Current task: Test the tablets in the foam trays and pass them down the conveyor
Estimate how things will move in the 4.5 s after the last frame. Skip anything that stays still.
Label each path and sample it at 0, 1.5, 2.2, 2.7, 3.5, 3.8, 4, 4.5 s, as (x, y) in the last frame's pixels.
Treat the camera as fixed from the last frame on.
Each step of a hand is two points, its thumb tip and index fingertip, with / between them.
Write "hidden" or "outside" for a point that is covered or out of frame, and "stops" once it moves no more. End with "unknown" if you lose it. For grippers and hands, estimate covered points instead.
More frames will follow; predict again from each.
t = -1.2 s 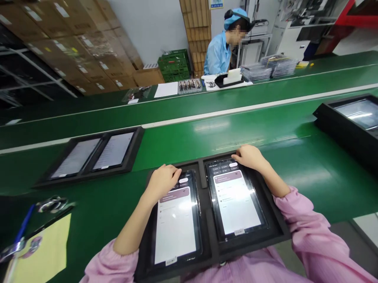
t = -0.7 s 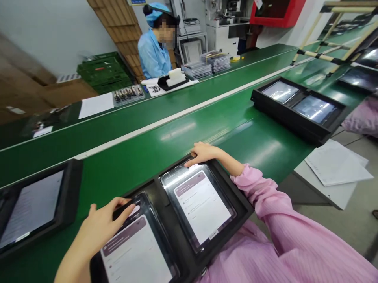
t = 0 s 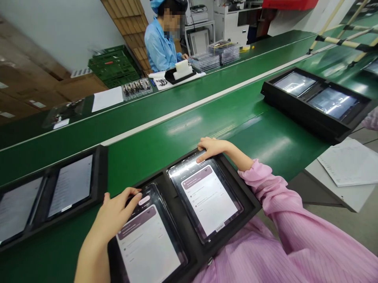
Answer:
black foam tray with two tablets: (177, 220) (186, 219) (187, 218) (189, 215) (189, 216) (189, 216) (186, 219) (181, 223)
left hand: (142, 193)/(138, 199) (159, 206)/(153, 183) (164, 218)/(157, 186) (171, 215)/(171, 201) (162, 199)/(168, 195) (159, 199)/(166, 189) (145, 194)/(147, 181) (96, 198)/(111, 197)
right hand: (196, 163)/(202, 154) (208, 174)/(206, 174) (216, 177)/(216, 183) (225, 165)/(218, 164) (225, 166)/(217, 162) (225, 165)/(217, 161) (224, 161)/(218, 157) (219, 158)/(221, 155)

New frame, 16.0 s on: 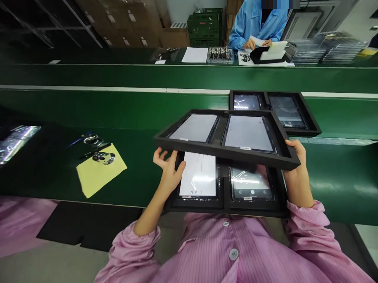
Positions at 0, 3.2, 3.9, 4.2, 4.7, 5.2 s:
black foam tray with two tablets: (223, 135) (228, 172) stops
left hand: (183, 160)/(177, 149) (163, 172)/(155, 156) (200, 165)/(206, 159) (164, 182)/(171, 155) (184, 188)/(188, 163) (195, 188)/(192, 160)

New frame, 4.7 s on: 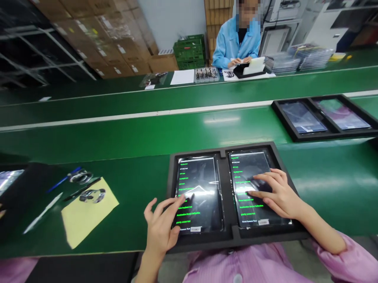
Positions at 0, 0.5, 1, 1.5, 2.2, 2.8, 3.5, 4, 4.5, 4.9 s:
black foam tray with two tablets: (227, 193) (227, 193) (227, 193) (227, 193) (227, 193) (228, 195) (226, 198) (218, 192) (217, 183) (222, 194)
left hand: (182, 225)/(184, 194) (195, 220)/(188, 187) (193, 221)/(185, 187) (194, 169)/(200, 165) (216, 182)/(214, 165) (203, 166)/(204, 162) (210, 153)/(212, 156) (201, 154)/(207, 153) (200, 150)/(210, 151) (207, 166)/(212, 153)
right hand: (262, 196)/(248, 193) (262, 193)/(253, 182) (258, 198)/(252, 180) (257, 162)/(257, 166) (251, 160)/(250, 161) (259, 149)/(257, 158) (259, 148)/(262, 152) (251, 151)/(259, 150) (250, 151)/(260, 150) (254, 168)/(256, 151)

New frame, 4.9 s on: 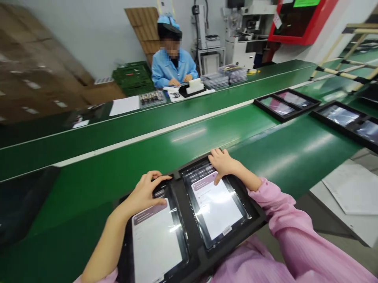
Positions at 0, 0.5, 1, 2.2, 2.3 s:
left hand: (165, 196)/(169, 179) (174, 193)/(170, 180) (172, 190)/(169, 181) (138, 222)/(140, 183) (131, 224)/(135, 185)
right hand: (212, 179)/(210, 162) (230, 171)/(225, 171) (231, 172)/(224, 169) (219, 181)/(220, 187) (215, 189)/(214, 191)

